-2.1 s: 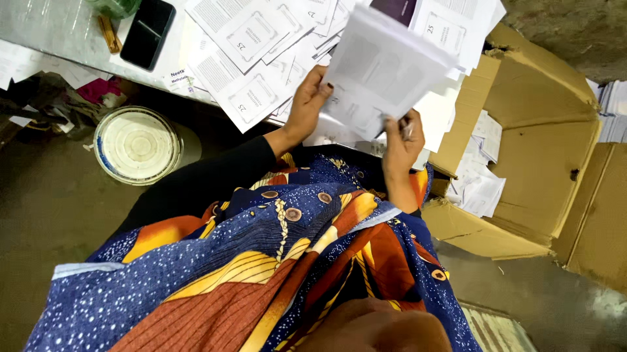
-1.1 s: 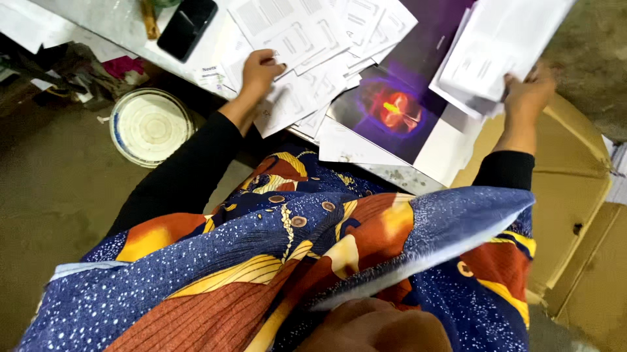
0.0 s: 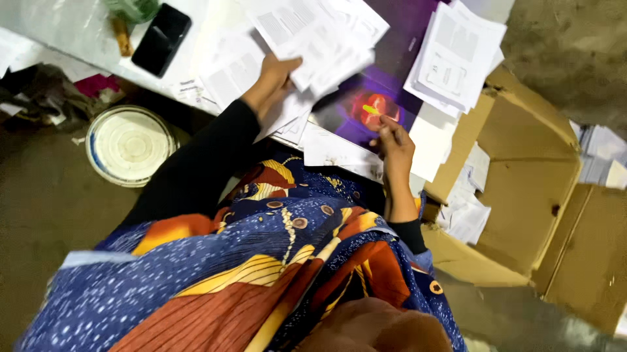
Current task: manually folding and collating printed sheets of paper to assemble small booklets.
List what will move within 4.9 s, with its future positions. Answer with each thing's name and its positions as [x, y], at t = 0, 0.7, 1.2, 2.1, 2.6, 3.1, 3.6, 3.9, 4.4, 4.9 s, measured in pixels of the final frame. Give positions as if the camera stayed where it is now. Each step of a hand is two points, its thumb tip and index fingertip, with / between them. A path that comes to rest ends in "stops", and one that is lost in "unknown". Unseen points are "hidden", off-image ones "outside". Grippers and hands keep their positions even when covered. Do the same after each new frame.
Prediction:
thin bundle of printed sheets: [313, 39] [336, 103] [341, 105] [357, 116] [365, 112] [371, 116] [374, 120] [373, 117] [369, 125] [459, 59]
left hand: [303, 58]/[296, 60] [312, 122]/[315, 105] [310, 112]/[314, 110] [321, 116]/[331, 108] [331, 114]/[333, 113] [338, 118]/[338, 110] [342, 123]/[341, 118] [339, 121]/[337, 116] [342, 130]/[339, 109] [309, 108]/[305, 91]
right hand: [382, 127]/[382, 117] [376, 138]/[373, 128] [370, 137]/[373, 131] [371, 140]/[380, 135] [378, 138]/[384, 135] [399, 135]/[399, 134] [404, 140]/[398, 140] [413, 141]/[398, 138] [369, 143]/[377, 134] [471, 94]/[477, 87]

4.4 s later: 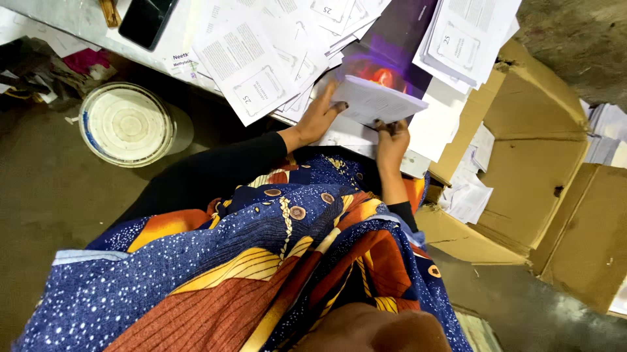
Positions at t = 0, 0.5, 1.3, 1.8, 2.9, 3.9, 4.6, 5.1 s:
thin bundle of printed sheets: [377, 102] [478, 28] [465, 36] stops
bundle of printed sheets: [245, 68] [245, 68] [228, 59] [224, 73] [371, 102] [387, 100] [396, 103] [405, 101]
left hand: [348, 106]/[345, 84] [314, 82]/[309, 63] [233, 92]/[232, 87] [218, 95]/[221, 97] [346, 96]/[345, 71] [364, 93]/[353, 77] [361, 114]/[355, 100] [345, 91]/[350, 86]
right hand: [375, 121]/[385, 111] [488, 66]/[495, 59] [290, 47]/[289, 31] [275, 77]/[288, 56] [380, 112]/[398, 91] [390, 108]/[405, 100] [385, 125]/[401, 110] [388, 123]/[405, 111]

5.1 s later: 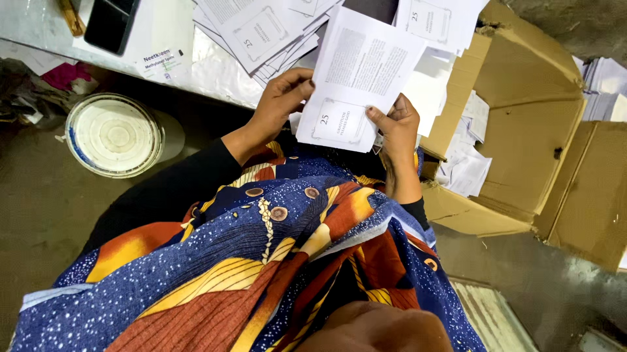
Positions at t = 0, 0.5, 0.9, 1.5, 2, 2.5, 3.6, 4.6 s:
bundle of printed sheets: [359, 82] [362, 90] [375, 105] [380, 111] [379, 80] [373, 83] [358, 84] [351, 85]
left hand: [313, 79]/[320, 73] [332, 94]/[342, 88] [342, 104]/[353, 98] [345, 112]/[361, 111] [342, 93]/[352, 72] [341, 92]/[337, 68] [329, 107]/[319, 86] [317, 121]/[317, 119]
right hand: [364, 107]/[380, 92] [376, 119]/[375, 96] [374, 116]/[379, 95] [379, 112]/[391, 97] [379, 106]/[395, 95] [369, 103]/[389, 90] [340, 88]/[340, 75] [328, 75]/[331, 68]

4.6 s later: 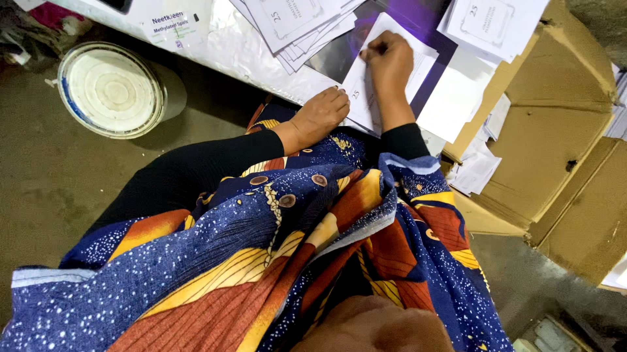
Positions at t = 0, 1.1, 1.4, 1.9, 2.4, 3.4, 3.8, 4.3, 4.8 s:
bundle of printed sheets: [390, 74] [389, 65] [390, 61] [390, 66] [394, 68] outside outside outside outside
left hand: [344, 110]/[345, 108] [336, 98]/[343, 100] [362, 49]/[364, 50] [360, 65]/[367, 43] [370, 34]/[376, 30] outside outside [249, 10]/[225, 14] [256, 21]/[243, 8]
right hand: [364, 57]/[370, 50] [359, 76]/[356, 66] [357, 76]/[353, 70] [338, 104]/[343, 106] [380, 114]/[384, 106] [419, 123]/[424, 114] [419, 126]/[422, 115] [378, 36]/[378, 24] outside

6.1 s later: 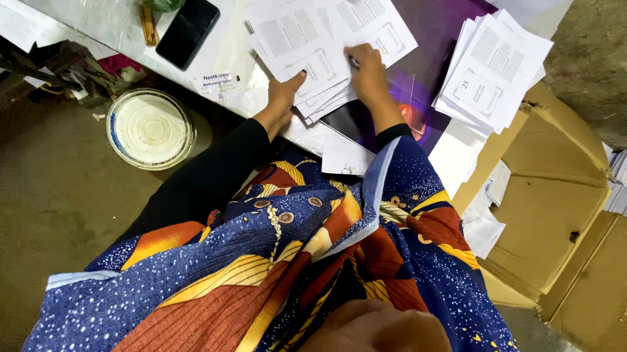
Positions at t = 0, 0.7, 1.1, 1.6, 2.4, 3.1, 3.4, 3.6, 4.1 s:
thick stack of printed sheets: [312, 54] [296, 86] [298, 96] [328, 92] [335, 118] [337, 111] [340, 110] [342, 113] [352, 111]
left hand: [304, 73]/[296, 66] [277, 107]/[274, 89] [287, 110]/[274, 84] [306, 112]/[290, 78] [314, 145]/[309, 72] [326, 141]/[312, 79] [326, 134]/[311, 86] [331, 135]/[317, 98] [331, 128]/[320, 101]
right hand: [352, 61]/[345, 49] [414, 47]/[442, 19] [310, 98]/[334, 81] [341, 121]/[362, 99] [343, 152]/[396, 95] [335, 139]/[356, 116] [336, 130]/[355, 113] [329, 132]/[349, 113] [330, 128]/[351, 112]

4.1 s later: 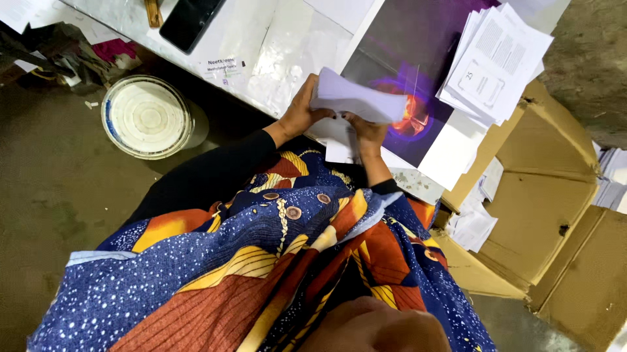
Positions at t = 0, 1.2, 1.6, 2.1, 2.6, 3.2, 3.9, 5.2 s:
thick stack of printed sheets: [359, 98] [349, 87] [369, 96] [380, 79] [376, 77] [371, 81] stops
thin metal needle: [416, 79] [416, 79] [416, 79] [416, 79] [416, 79] [417, 86] [385, 102] [374, 32]
left hand: [338, 115]/[328, 87] [323, 85]/[317, 60] [348, 101]/[342, 79] [346, 105]/[337, 87] [347, 104]/[336, 78] [350, 118]/[351, 114] [341, 127]/[352, 111] [330, 130]/[350, 109]
right hand: [336, 115]/[357, 100] [359, 109]/[385, 97] [351, 113]/[364, 103] [351, 112]/[379, 100] [360, 111]/[397, 101] [406, 103]/[413, 101] [376, 99]/[373, 88] [367, 41]/[378, 38]

